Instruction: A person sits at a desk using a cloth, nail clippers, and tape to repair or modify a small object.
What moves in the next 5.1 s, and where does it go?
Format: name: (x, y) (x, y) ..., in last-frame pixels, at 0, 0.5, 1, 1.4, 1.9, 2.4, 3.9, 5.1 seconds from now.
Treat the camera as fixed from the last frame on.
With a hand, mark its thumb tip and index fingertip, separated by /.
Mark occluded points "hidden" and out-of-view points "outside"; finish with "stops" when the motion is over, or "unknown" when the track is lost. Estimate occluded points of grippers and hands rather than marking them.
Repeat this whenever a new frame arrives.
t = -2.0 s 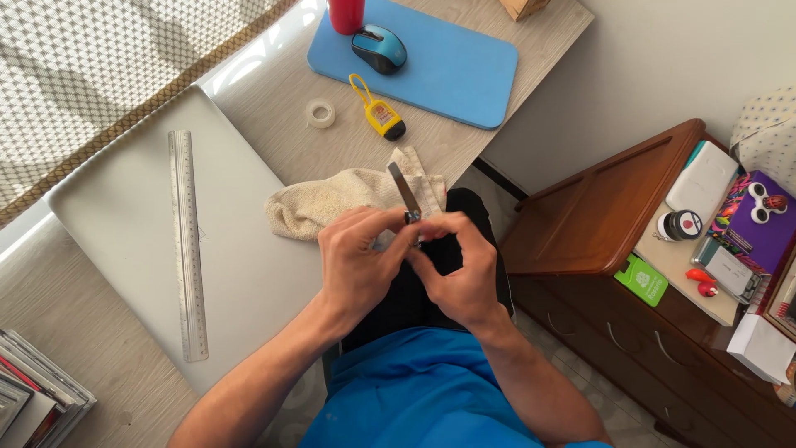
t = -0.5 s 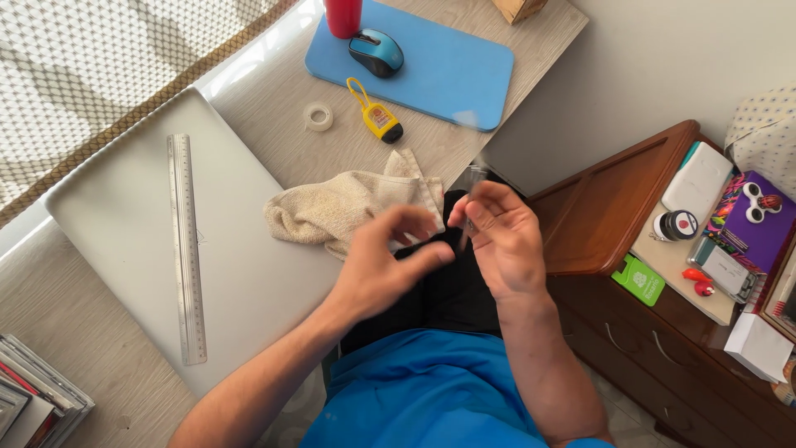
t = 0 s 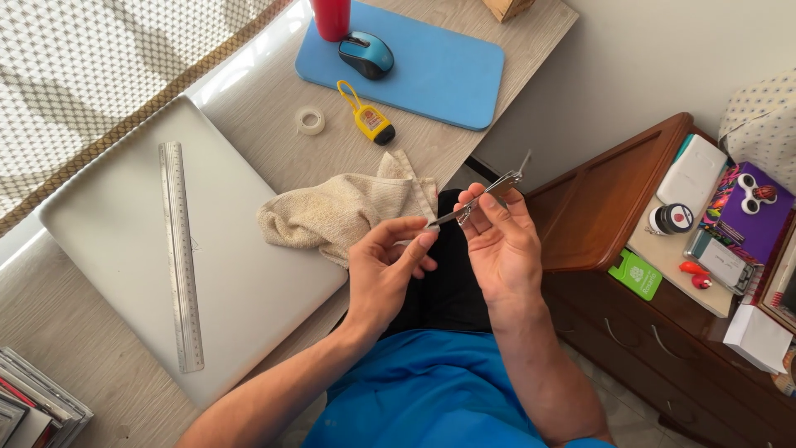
silver nail clipper: (486, 194) (472, 208) (458, 212) (447, 224) (450, 221) (456, 239) (438, 233) (417, 221)
left hand: (432, 236)/(426, 223) (415, 228)/(417, 219) (410, 225)/(419, 226) (413, 217)/(418, 220) (442, 250)/(425, 211) (439, 248)/(438, 223) (446, 251)/(448, 251) (426, 228)/(437, 219)
right hand: (487, 196)/(496, 186) (478, 205)/(473, 196) (466, 208)/(461, 195) (452, 219)/(449, 198) (445, 221)/(448, 203) (449, 249)/(449, 204) (436, 236)/(441, 219) (435, 238)/(442, 221)

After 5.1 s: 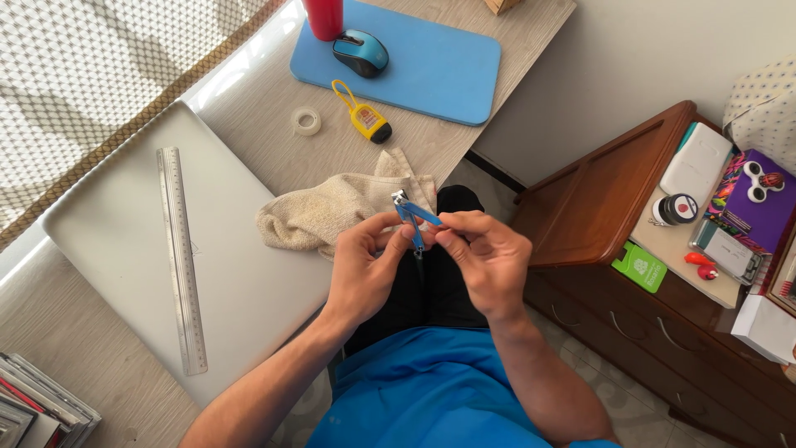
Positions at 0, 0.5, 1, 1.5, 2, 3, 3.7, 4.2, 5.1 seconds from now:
silver nail clipper: (412, 220) (414, 225) (417, 225) (417, 219) (411, 222) (411, 222) (396, 217) (391, 218) (382, 215)
left hand: (421, 227)/(432, 217) (429, 229)/(435, 229) (424, 229)/(431, 234) (427, 239)/(435, 213) (421, 230)/(428, 219) (425, 237)/(433, 216) (414, 224)/(414, 212) (408, 227)/(406, 213) (403, 222)/(402, 210)
right hand: (431, 237)/(437, 219) (424, 246)/(437, 219) (424, 245)/(437, 222) (427, 239)/(438, 225) (430, 243)/(439, 225) (433, 238)/(436, 224) (428, 233)/(429, 234) (416, 246)/(425, 226) (425, 238)/(428, 224)

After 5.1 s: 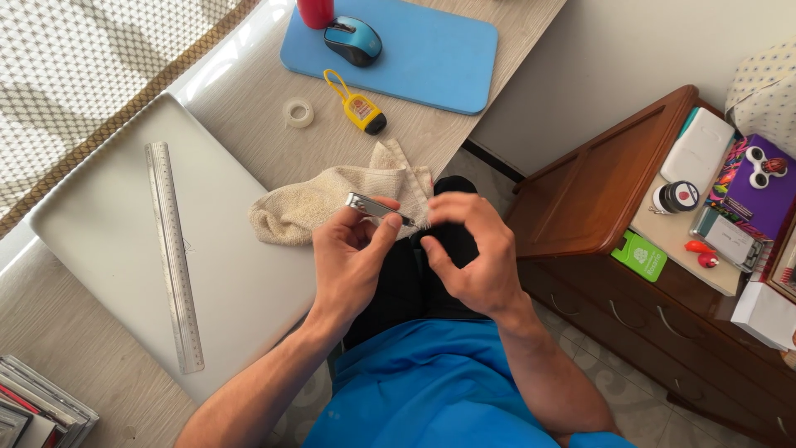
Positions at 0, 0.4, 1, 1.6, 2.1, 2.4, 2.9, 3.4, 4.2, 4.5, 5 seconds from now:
silver nail clipper: (378, 209) (413, 224) (670, 199) (760, 264) outside (793, 290) (682, 273) (682, 272) (688, 275) stops
left hand: (400, 216)/(398, 203) (435, 242)/(410, 208) (428, 268)/(424, 265) (484, 278)/(483, 274) (480, 265)/(479, 265) (472, 267)/(471, 268) (464, 276)/(464, 275) (462, 275)/(462, 276) (472, 260)/(470, 261) (472, 263)/(467, 261) (464, 258)/(460, 257)
right hand: (422, 232)/(425, 218) (436, 237)/(439, 233) (688, 226)/(690, 225) (769, 286)/(773, 286) outside outside (680, 290)/(697, 280) (691, 285)/(701, 283) (705, 139)/(700, 146) (538, 90)/(532, 97) (343, 115)/(346, 105)

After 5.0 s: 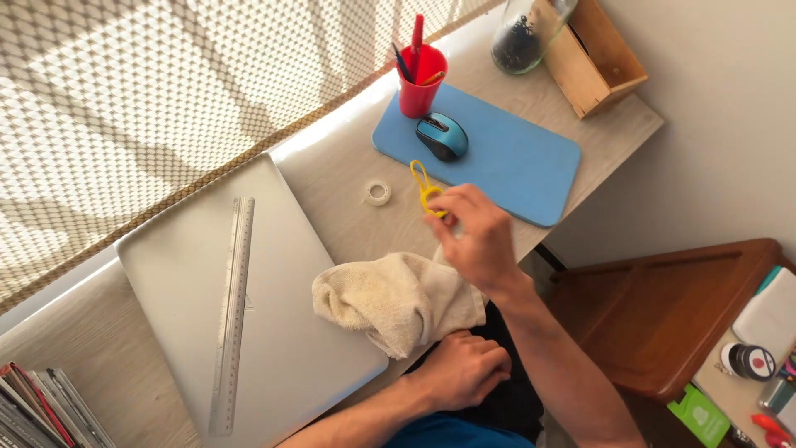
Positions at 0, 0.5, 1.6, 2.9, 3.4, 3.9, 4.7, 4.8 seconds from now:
small roll of clear tape: (377, 193) (376, 194) (457, 320) (464, 312) (452, 334) (452, 334) (446, 352) (443, 353)
beige cloth: (398, 299) (398, 299) (398, 299) (381, 275) (422, 340) (426, 324) (417, 315) (415, 315)
left hand: (507, 373)/(503, 370) (505, 373)/(501, 364) (443, 326)/(455, 301) (452, 328)/(452, 311) (452, 350)/(437, 321) (446, 334)/(442, 314) (451, 364)/(451, 358) (451, 365)/(453, 359)
right hand: (424, 216)/(431, 209) (384, 201)/(386, 200) (483, 323)/(473, 301) (460, 309)/(468, 293) (469, 332)/(472, 318) (466, 339)/(481, 326) (450, 380)/(461, 359) (450, 376)/(460, 357)

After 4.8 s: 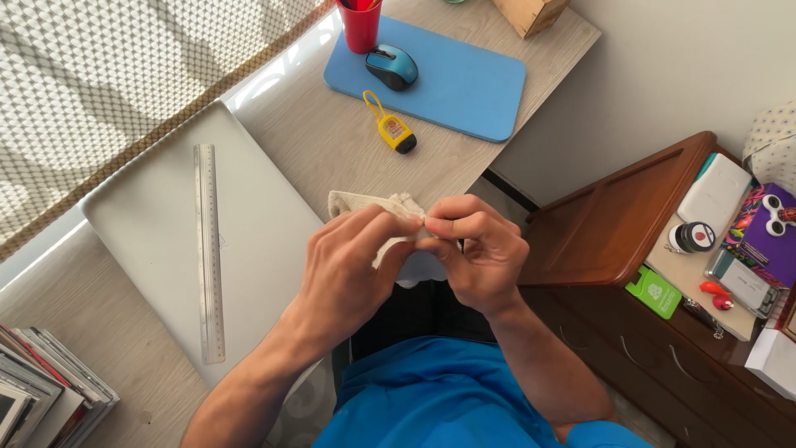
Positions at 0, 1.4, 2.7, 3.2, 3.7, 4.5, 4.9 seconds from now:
small roll of clear tape: (408, 221) (425, 219) (413, 197) (427, 206) (426, 213) (414, 208) (406, 202)
beige cloth: (388, 221) (397, 214) (406, 245) (394, 241) (402, 240) (401, 254) (404, 252)
left hand: (419, 239)/(418, 229) (417, 222)/(426, 213) (413, 214)/(395, 170) (438, 228)/(422, 180) (444, 241)/(435, 184) (441, 230)/(413, 182) (424, 217)/(412, 179)
right hand: (417, 240)/(424, 224) (425, 228)/(433, 219) (428, 220)/(432, 215) (429, 210)/(423, 207) (436, 212)/(469, 215) (424, 209)/(453, 221) (421, 204)/(447, 209)

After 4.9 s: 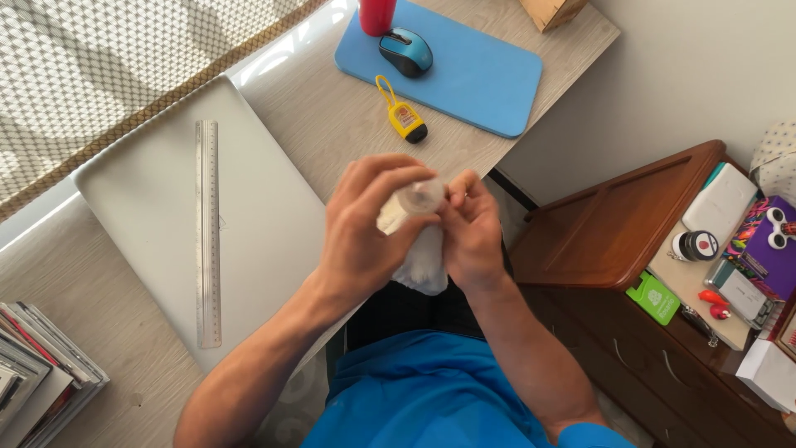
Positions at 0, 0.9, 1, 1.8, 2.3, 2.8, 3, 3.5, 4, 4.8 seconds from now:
small roll of clear tape: (423, 195) (401, 182) (384, 171) (411, 199) (424, 201) (408, 191) (401, 185) (417, 205) (385, 175) (424, 195)
beige cloth: (417, 246) (397, 243) (399, 227) (406, 240) (413, 245) (412, 239) (418, 234) (411, 245) (406, 237) (405, 246)
left hand: (439, 211)/(431, 171) (422, 211)/(399, 144) (403, 204)/(382, 125) (416, 219)/(418, 172) (438, 232)/(436, 175) (422, 216)/(420, 161) (412, 214)/(414, 156) (424, 231)/(423, 177) (399, 201)/(403, 140) (414, 224)/(433, 164)
right hand: (435, 198)/(460, 205) (410, 188)/(409, 182) (436, 178)/(439, 170) (427, 188)/(431, 180) (437, 183)/(440, 179) (428, 201)/(427, 203) (446, 187)/(450, 183) (432, 183)/(430, 184) (420, 200)/(415, 204) (439, 218)/(458, 184)

